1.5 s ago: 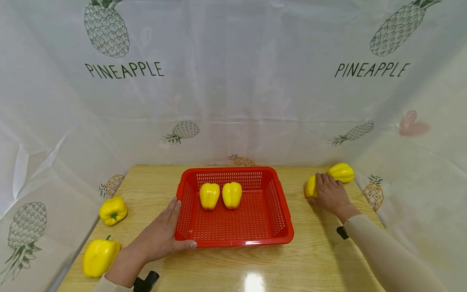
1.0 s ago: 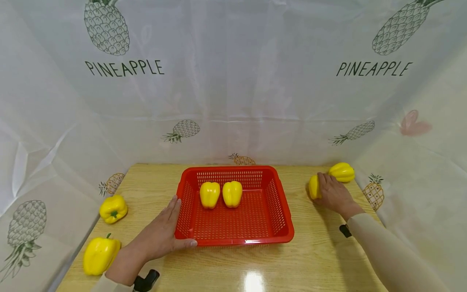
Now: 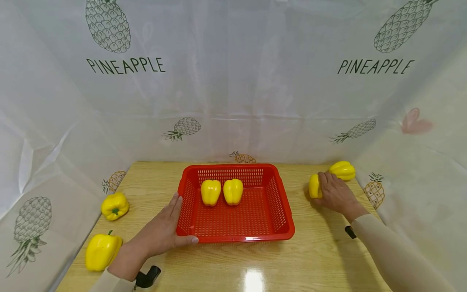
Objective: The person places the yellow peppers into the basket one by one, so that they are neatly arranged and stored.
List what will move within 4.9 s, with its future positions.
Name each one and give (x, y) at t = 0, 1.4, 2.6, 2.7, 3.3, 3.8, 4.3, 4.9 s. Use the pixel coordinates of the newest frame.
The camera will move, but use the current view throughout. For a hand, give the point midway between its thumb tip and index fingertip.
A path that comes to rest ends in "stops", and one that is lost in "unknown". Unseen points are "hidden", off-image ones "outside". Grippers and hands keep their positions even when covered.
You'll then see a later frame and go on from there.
yellow bell pepper: (317, 186) (294, 175) (260, 179) (259, 180) (255, 186) (254, 189) stops
right hand: (321, 190) (298, 178) (261, 181) (260, 182) (256, 189) (255, 192) stops

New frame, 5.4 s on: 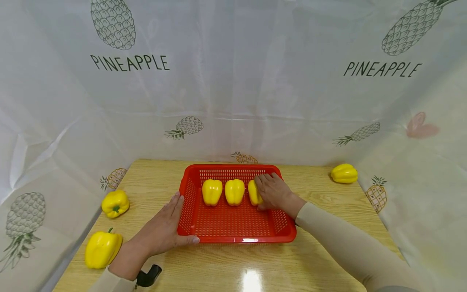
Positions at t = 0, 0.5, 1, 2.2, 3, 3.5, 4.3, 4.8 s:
yellow bell pepper: (344, 173) (344, 173) (344, 173) (343, 170) (342, 170) (342, 171) (331, 180) (323, 189)
right hand: (258, 196) (255, 193) (267, 179) (343, 169) (344, 174) (345, 175) (336, 185) (328, 196)

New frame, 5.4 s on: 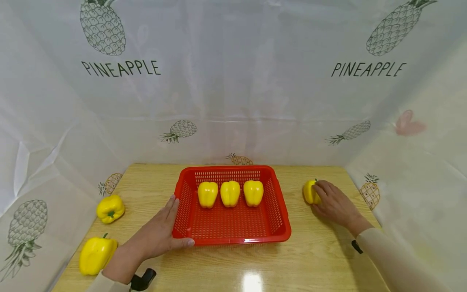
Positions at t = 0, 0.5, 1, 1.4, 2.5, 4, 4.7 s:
yellow bell pepper: (312, 192) (312, 192) (312, 191) (312, 191) (309, 192) (291, 178) (260, 178)
right hand: (317, 197) (316, 194) (315, 191) (316, 192) (315, 196) (295, 182) (262, 181)

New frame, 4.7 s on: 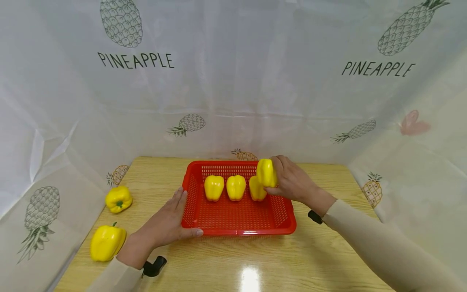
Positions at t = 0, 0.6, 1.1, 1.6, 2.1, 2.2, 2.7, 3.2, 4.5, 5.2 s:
yellow bell pepper: (267, 173) (238, 184) (220, 198) (213, 205) (212, 209) stops
right hand: (270, 176) (240, 187) (219, 201) (213, 209) (212, 214) (212, 215) (209, 215) (208, 215) (207, 213) (215, 205)

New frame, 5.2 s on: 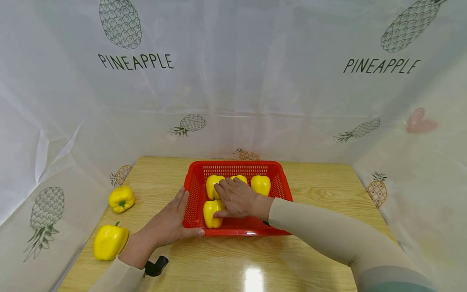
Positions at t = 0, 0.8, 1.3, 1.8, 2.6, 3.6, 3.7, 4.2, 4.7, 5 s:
yellow bell pepper: (122, 199) (122, 199) (122, 199) (122, 199) (122, 199) hidden hidden (125, 193) (130, 191) (143, 191)
right hand: (216, 205) (248, 186) (277, 189) (283, 207) (283, 211) unknown

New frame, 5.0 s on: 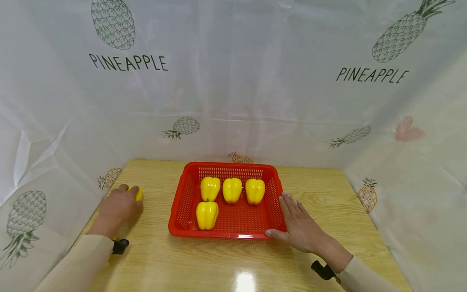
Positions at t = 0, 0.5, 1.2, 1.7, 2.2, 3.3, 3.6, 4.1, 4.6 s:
yellow bell pepper: (134, 195) (148, 201) (142, 198) (140, 197) (145, 196) (153, 194) stops
left hand: (135, 198) (150, 204) (140, 197) (136, 200) (140, 198) (148, 198) stops

